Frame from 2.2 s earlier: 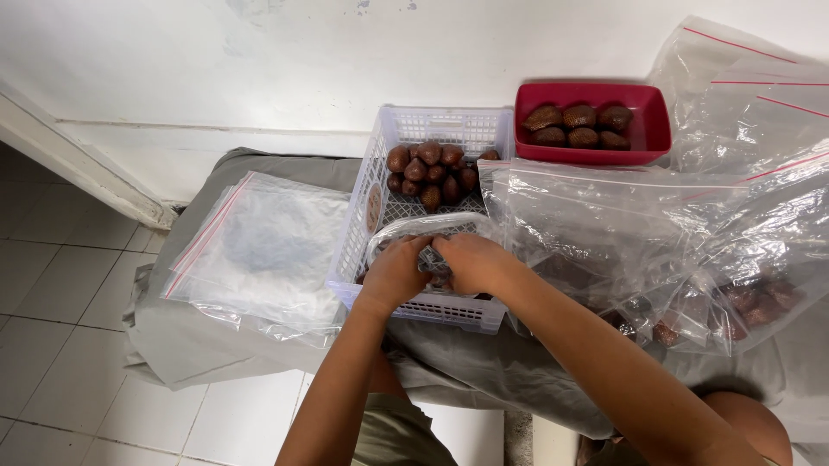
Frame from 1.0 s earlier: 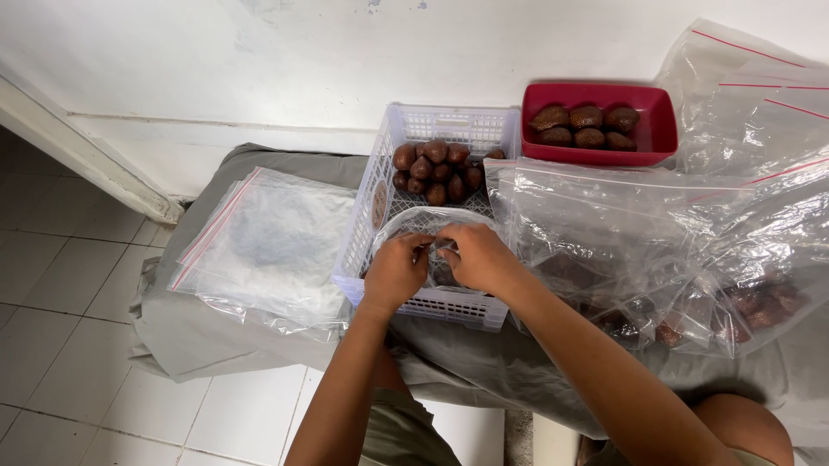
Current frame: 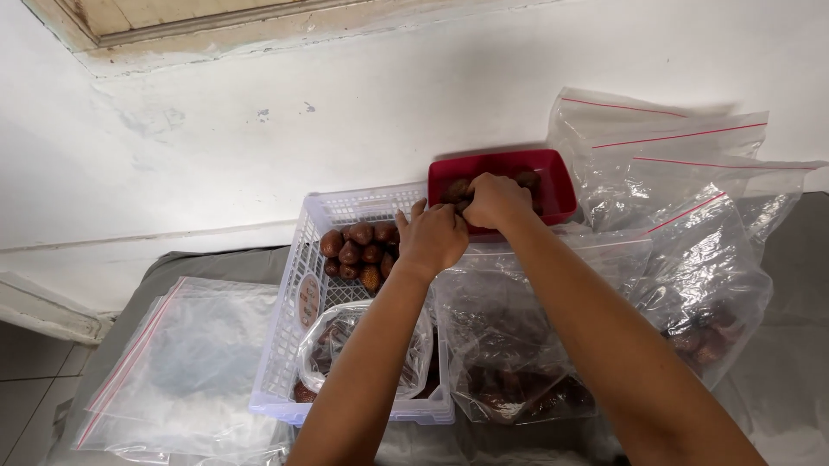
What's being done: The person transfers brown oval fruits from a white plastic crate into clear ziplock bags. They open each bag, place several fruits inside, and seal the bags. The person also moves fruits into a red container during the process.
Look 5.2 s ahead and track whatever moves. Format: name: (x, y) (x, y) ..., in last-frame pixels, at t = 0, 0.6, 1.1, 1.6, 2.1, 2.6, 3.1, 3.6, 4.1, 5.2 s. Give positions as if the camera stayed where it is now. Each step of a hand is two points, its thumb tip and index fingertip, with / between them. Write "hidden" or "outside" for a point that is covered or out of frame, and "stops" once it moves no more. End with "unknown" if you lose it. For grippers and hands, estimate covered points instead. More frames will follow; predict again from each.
brown oval fruit: (464, 205) (454, 184) (370, 283) (385, 347) (391, 343) stops
brown oval fruit: (495, 208) (495, 208) (495, 208) (495, 208) (495, 208) (495, 208) (495, 208) (490, 207) (484, 203) (438, 236)
left hand: (460, 217)/(455, 218) (437, 192)/(427, 174) (326, 288)/(349, 293) (357, 379)/(344, 330) (346, 366)/(331, 327) (351, 369)/(355, 337) (364, 328)/(374, 311) (479, 219)/(474, 216) (476, 200)/(471, 204) (431, 227)/(436, 214)
right hand: (476, 213)/(469, 200) (454, 202)/(461, 172) (349, 318)/(357, 279) (377, 378)/(375, 340) (386, 359)/(383, 324) (377, 355)/(374, 351) (380, 311)/(372, 305) (497, 214)/(493, 188) (487, 202)/(489, 178) (428, 260)/(419, 226)

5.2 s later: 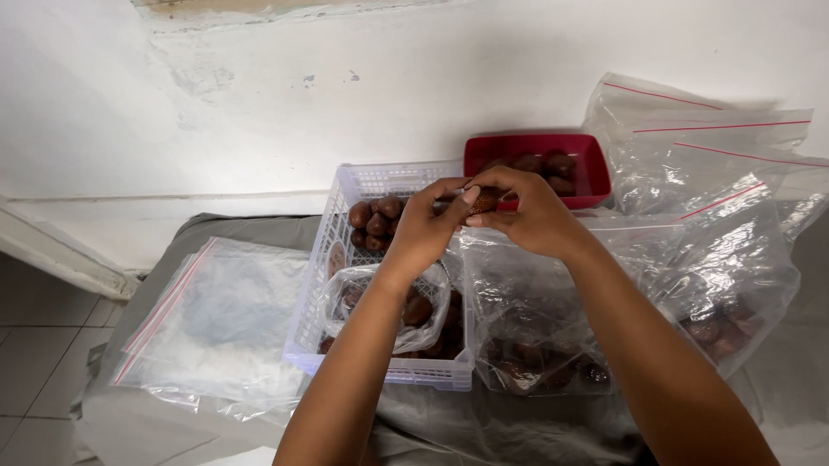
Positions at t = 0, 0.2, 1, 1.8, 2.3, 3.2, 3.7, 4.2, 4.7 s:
brown oval fruit: (481, 201) (422, 237) (396, 299) hidden hidden hidden hidden hidden hidden
brown oval fruit: (561, 185) (561, 185) (561, 185) (561, 185) (529, 193) (455, 210) (391, 305) (400, 319) hidden
left hand: (476, 191)/(479, 181) (401, 227)/(419, 224) (373, 335)/(365, 288) (434, 247)/(457, 231) (515, 196)/(531, 177) (445, 210)/(452, 197) (370, 318)/(371, 293) (379, 335)/(369, 291) (368, 325)/(368, 290)
right hand: (469, 223)/(463, 190) (424, 238)/(433, 193) (407, 311)/(405, 290) (465, 217)/(461, 205) (550, 178)/(555, 173) (465, 212)/(463, 188) (386, 322)/(389, 295) (406, 333)/(399, 300) (410, 326)/(403, 307)

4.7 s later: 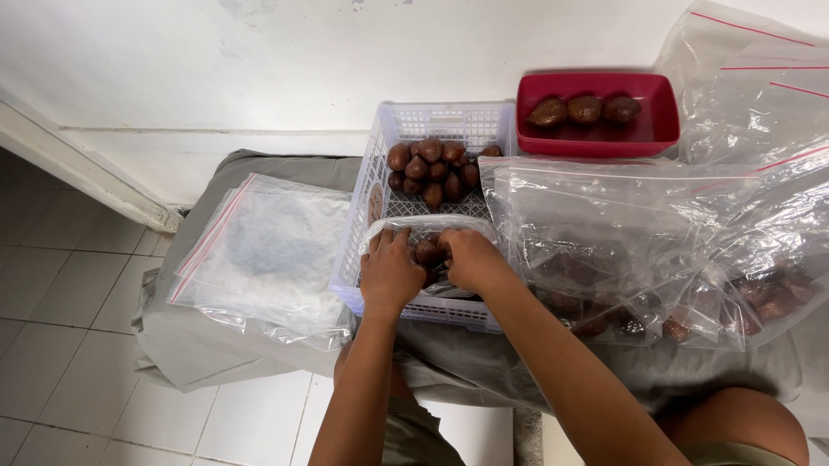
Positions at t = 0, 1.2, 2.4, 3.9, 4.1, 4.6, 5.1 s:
brown oval fruit: (547, 113) (546, 115) (439, 232) hidden hidden hidden hidden
brown oval fruit: (584, 110) (584, 110) (584, 110) (584, 110) (584, 110) (580, 105) (576, 95)
left hand: (408, 261)/(408, 228) (543, 137)/(533, 124) (417, 245)/(418, 240) (457, 185)/(475, 172) (532, 119)/(543, 106) (564, 140)/(553, 112) (573, 103)/(567, 79)
right hand: (448, 266)/(441, 247) (563, 130)/(556, 98) (433, 252)/(434, 220) (515, 179)/(492, 181) (571, 131)/(550, 126) (594, 120)/(585, 88) (571, 118)/(567, 79)

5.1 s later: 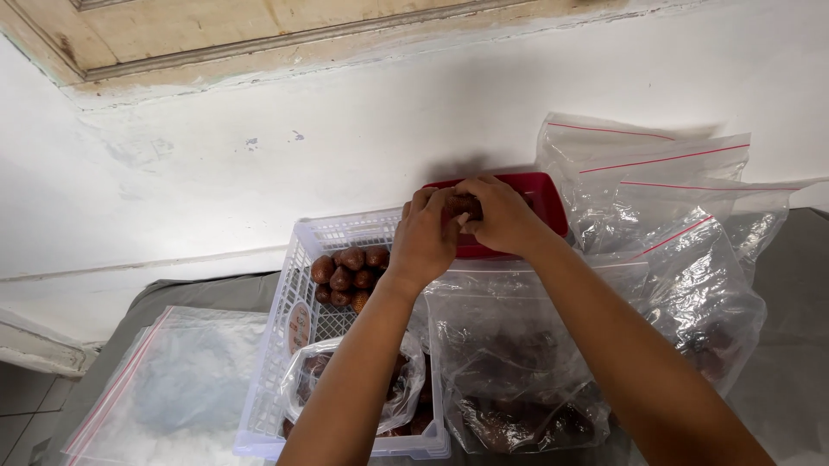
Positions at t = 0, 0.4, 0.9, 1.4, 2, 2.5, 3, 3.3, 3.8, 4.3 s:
brown oval fruit: (464, 207) (372, 301) (351, 376) (354, 378) hidden hidden hidden hidden hidden hidden
brown oval fruit: (517, 206) (517, 206) (517, 206) (517, 206) (517, 206) (504, 208) (490, 210) (451, 227) (354, 376) hidden
left hand: (460, 218)/(452, 195) (362, 304)/(369, 305) (323, 400)/(328, 381) (328, 412)/(323, 380) (366, 350)/(358, 325) (483, 229)/(477, 212) (481, 219)/(480, 209) (433, 232)/(436, 216) (315, 387)/(310, 375) (327, 399)/(294, 380)
right hand: (466, 227)/(455, 192) (379, 324)/(370, 280) (360, 387)/(339, 357) (365, 397)/(357, 386) (394, 330)/(379, 323) (510, 218)/(513, 188) (500, 225)/(502, 202) (446, 245)/(444, 214) (343, 395)/(348, 362) (380, 372)/(383, 334)

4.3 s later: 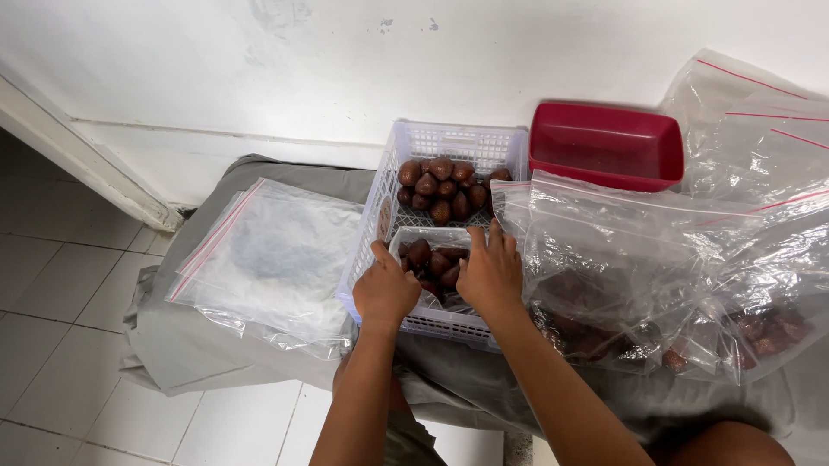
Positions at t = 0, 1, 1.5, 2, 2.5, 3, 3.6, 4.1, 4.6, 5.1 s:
clear ziplock bag: (434, 265) (413, 267) (418, 262) (432, 265) (434, 263) (442, 276) (449, 298) (441, 286) (453, 297) (443, 300)
left hand: (409, 276)/(382, 254) (348, 261)/(341, 252) (378, 267)/(377, 275) (396, 274)/(382, 259) (378, 260)/(373, 262) (345, 277)/(337, 285) (395, 333)/(405, 315) (344, 281)/(332, 284) (380, 318)/(384, 310) (355, 313)/(355, 313)
right hand: (463, 263)/(472, 232) (463, 254)/(470, 251) (462, 241)/(464, 264) (480, 253)/(481, 254) (498, 236)/(495, 251) (534, 269)/(537, 266) (524, 283)/(512, 278) (540, 279)/(545, 290) (539, 264)/(529, 265) (530, 295)/(539, 292)

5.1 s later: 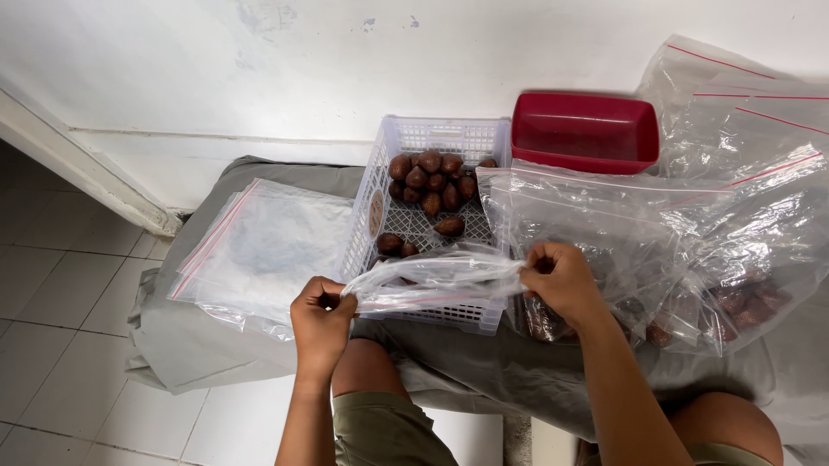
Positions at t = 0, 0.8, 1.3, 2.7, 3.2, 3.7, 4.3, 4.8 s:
clear ziplock bag: (434, 281) (444, 268) (450, 278) (464, 292) (463, 290) (472, 293) (474, 292) (485, 295)
left hand: (351, 297)/(350, 297) (371, 296)/(373, 280) (406, 301)/(392, 297) (385, 355)/(401, 330) (421, 351)/(423, 327) (456, 346)/(437, 300) (480, 338)/(471, 308) (452, 328)/(439, 310)
right hand: (518, 274)/(526, 270) (522, 248)/(512, 248) (501, 286)/(512, 293) (533, 249)/(566, 279) (537, 269)/(538, 268) (563, 291)/(548, 291) (532, 311)/(554, 309) (585, 284)/(592, 296)

